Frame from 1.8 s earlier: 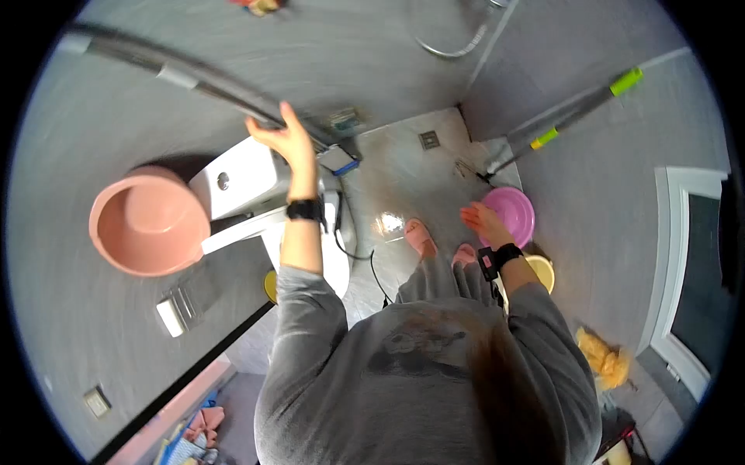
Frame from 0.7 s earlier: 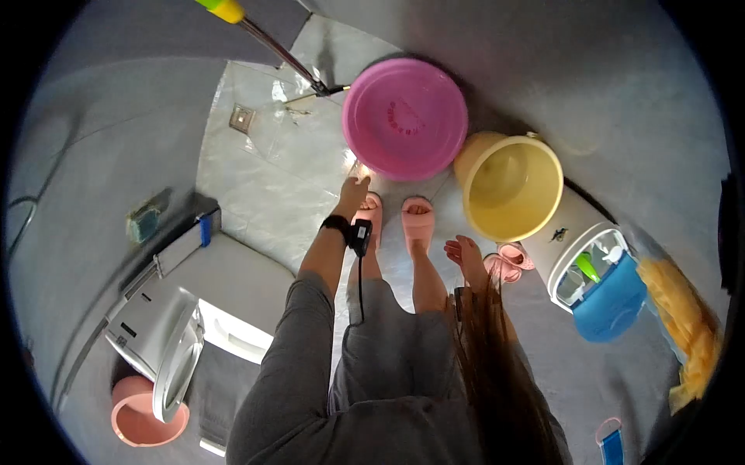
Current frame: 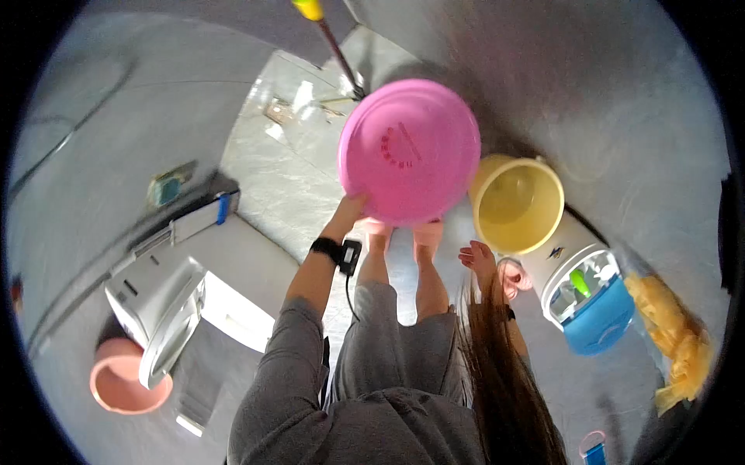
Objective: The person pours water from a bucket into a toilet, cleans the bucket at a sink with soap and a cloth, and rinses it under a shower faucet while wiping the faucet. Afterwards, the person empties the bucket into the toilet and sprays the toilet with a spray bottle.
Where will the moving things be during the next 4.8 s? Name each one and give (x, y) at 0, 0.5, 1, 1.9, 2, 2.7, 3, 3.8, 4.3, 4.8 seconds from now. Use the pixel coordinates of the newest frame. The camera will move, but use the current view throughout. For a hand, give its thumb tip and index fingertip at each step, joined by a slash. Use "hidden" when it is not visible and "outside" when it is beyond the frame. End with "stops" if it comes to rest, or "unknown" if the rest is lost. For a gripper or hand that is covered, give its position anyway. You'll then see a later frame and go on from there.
pink plastic basin: (410, 151) (204, 355) (144, 419) (132, 360) (132, 367) (132, 384) stops
white toilet paper roll: (190, 425) (190, 425) (190, 425) (190, 425) (190, 425) (189, 424) (186, 437) (182, 439) (190, 428) (187, 429)
left hand: (367, 190)/(369, 190) (250, 381)/(250, 359) (196, 429)/(193, 419) (205, 399)/(204, 396) (202, 406)/(200, 404) (199, 426)/(197, 424) (198, 436)/(193, 427) (195, 433)/(191, 440) (192, 416)/(199, 421) (197, 417)/(204, 427)
right hand: (474, 238)/(468, 240) (309, 320)/(313, 286) (133, 397)/(129, 382) (129, 345)/(113, 334) (129, 355)/(112, 345) (179, 419)/(171, 408) (184, 435)/(178, 423) (178, 432)/(174, 427) (178, 414)/(177, 412) (159, 392)/(160, 389)

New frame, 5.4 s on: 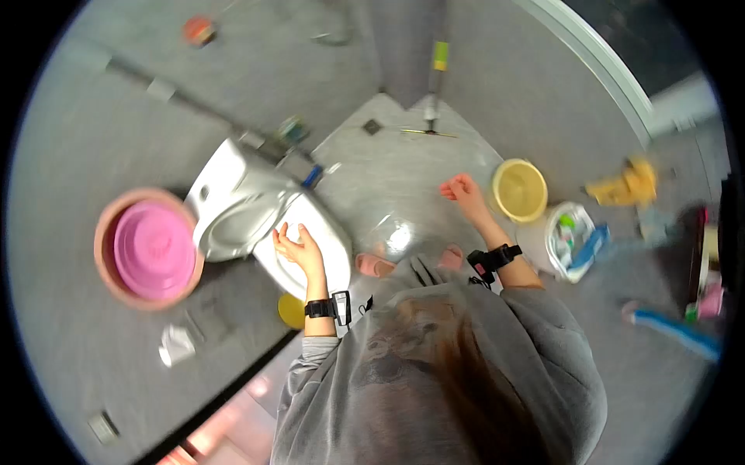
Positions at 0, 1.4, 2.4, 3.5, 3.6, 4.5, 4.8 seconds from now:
large pale yellow bucket: (519, 191) (519, 191) (472, 212) (353, 258) (352, 259) (352, 261) (343, 265)
left hand: (304, 221)/(286, 218) (492, 195)/(486, 195) (435, 236)/(436, 242) (349, 294)/(349, 291) (348, 293)/(350, 290) (341, 293)/(348, 291) (327, 297)/(334, 294)
right hand: (454, 175)/(451, 179) (522, 241)/(520, 245) (501, 225)/(498, 222) (357, 257)/(360, 257) (353, 258)/(356, 257) (330, 263)/(335, 259) (320, 264)/(325, 260)

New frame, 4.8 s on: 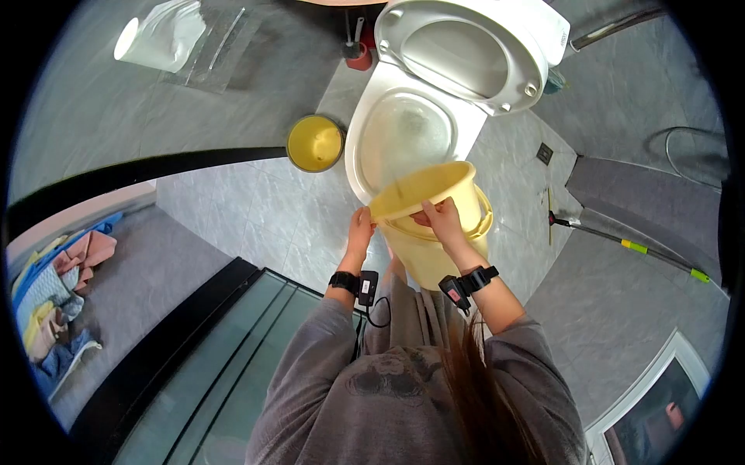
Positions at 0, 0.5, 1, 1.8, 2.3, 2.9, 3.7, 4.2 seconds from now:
large pale yellow bucket: (431, 219) (426, 209) (423, 207) (483, 227) (543, 302) (531, 336) (515, 325) (508, 330)
left hand: (368, 206)/(371, 206) (369, 186)/(357, 184) (366, 182)/(355, 183) (430, 223)/(422, 223) (509, 308)/(509, 294) (528, 332)/(526, 323) (512, 322)/(510, 315) (506, 326)/(505, 318)
right hand: (425, 195)/(428, 194) (401, 159)/(401, 162) (396, 155)/(400, 159) (496, 282)/(492, 278) (526, 356)/(527, 346) (495, 387)/(492, 386) (493, 368)/(496, 365) (491, 385)/(490, 393)

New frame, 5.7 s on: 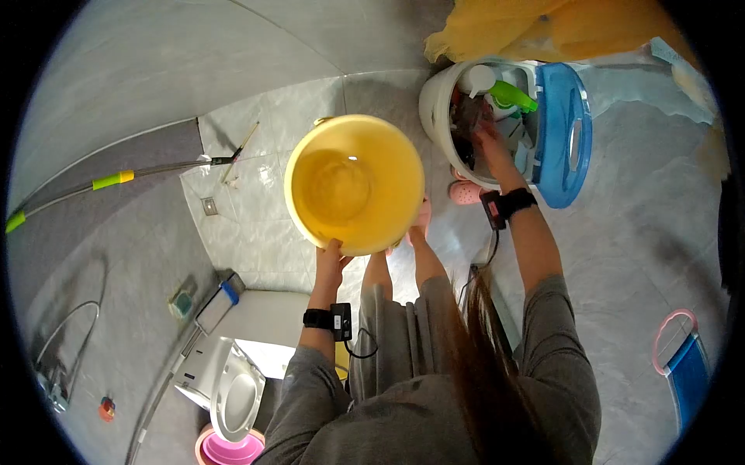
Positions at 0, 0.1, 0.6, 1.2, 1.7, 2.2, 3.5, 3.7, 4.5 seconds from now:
large pale yellow bucket: (354, 185) (355, 185) (357, 182) (340, 209) (308, 302) (213, 414) (320, 419) (293, 402) (317, 443)
gray-white cleaning cloth: (468, 113) (468, 112) (473, 121) (457, 187) (432, 369) hidden outside outside outside
left hand: (338, 237)/(336, 225) (339, 237)/(335, 225) (340, 232)/(339, 221) (318, 273)/(313, 251) (261, 358)/(260, 325) (206, 432)/(202, 399) (251, 445)/(253, 420) (269, 440)/(268, 417) (346, 458)/(344, 450)
right hand: (478, 123)/(477, 116) (473, 112)/(469, 106) (479, 114)/(482, 100) (478, 208)/(482, 191) (492, 407)/(508, 378) unknown

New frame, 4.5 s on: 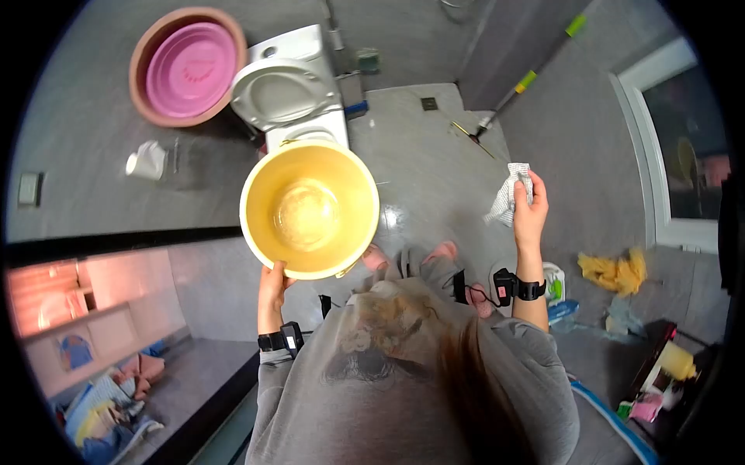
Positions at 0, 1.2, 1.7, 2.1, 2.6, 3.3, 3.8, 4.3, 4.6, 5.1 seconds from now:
large pale yellow bucket: (310, 209) (224, 326) (164, 317) (119, 288) (79, 234) (78, 175) (94, 163) (103, 158) (108, 153) (109, 153)
gray-white cleaning cloth: (510, 194) (193, 268) (145, 270) (124, 247) (100, 194) (110, 120) (110, 117) (123, 144) (124, 139) (116, 138)
left hand: (281, 253)/(286, 249) (232, 366)/(231, 361) (150, 339)/(147, 336) (108, 310)/(105, 306) (71, 261)/(69, 257) (67, 187)/(64, 186) (80, 168)/(78, 166) (86, 166)/(85, 164) stops
right hand: (519, 181)/(523, 170) (183, 263)/(179, 257) (140, 265)/(138, 260) (119, 241)/(118, 235) (95, 188)/(97, 181) (108, 121)/(110, 111) (108, 119)/(112, 114) (119, 135)/(124, 129) (122, 136)/(124, 133) (113, 141)/(117, 140)

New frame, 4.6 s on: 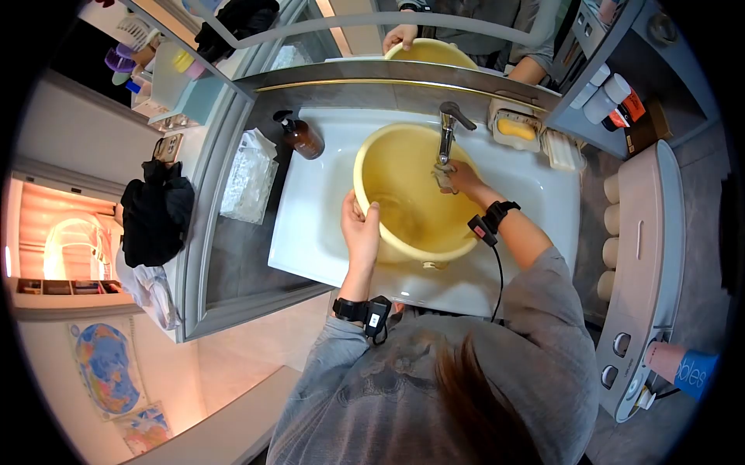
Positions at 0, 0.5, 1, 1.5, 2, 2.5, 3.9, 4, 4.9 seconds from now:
gray-white cleaning cloth: (443, 177) (445, 173) (449, 185) (496, 178) (554, 147) (555, 193) (394, 213) (412, 207) (384, 224)
white ridged soap bar: (563, 151) (563, 151) (563, 151) (563, 151) (574, 153) (550, 156) (373, 178) (371, 189) (372, 189)
left hand: (375, 201)/(359, 186) (370, 199)/(359, 184) (351, 196)/(324, 175) (470, 143)/(478, 120) (467, 153)/(476, 130) (475, 186)/(475, 155) (356, 181)/(388, 169) (350, 183)/(385, 172) (361, 193)/(389, 179)
right hand: (444, 170)/(440, 162) (435, 171)/(438, 173) (444, 173)/(444, 173) (503, 163)/(502, 158) (552, 152)/(570, 140) (558, 164)/(563, 160) (406, 228)/(398, 206) (417, 227)/(405, 205) (398, 214)/(380, 186)

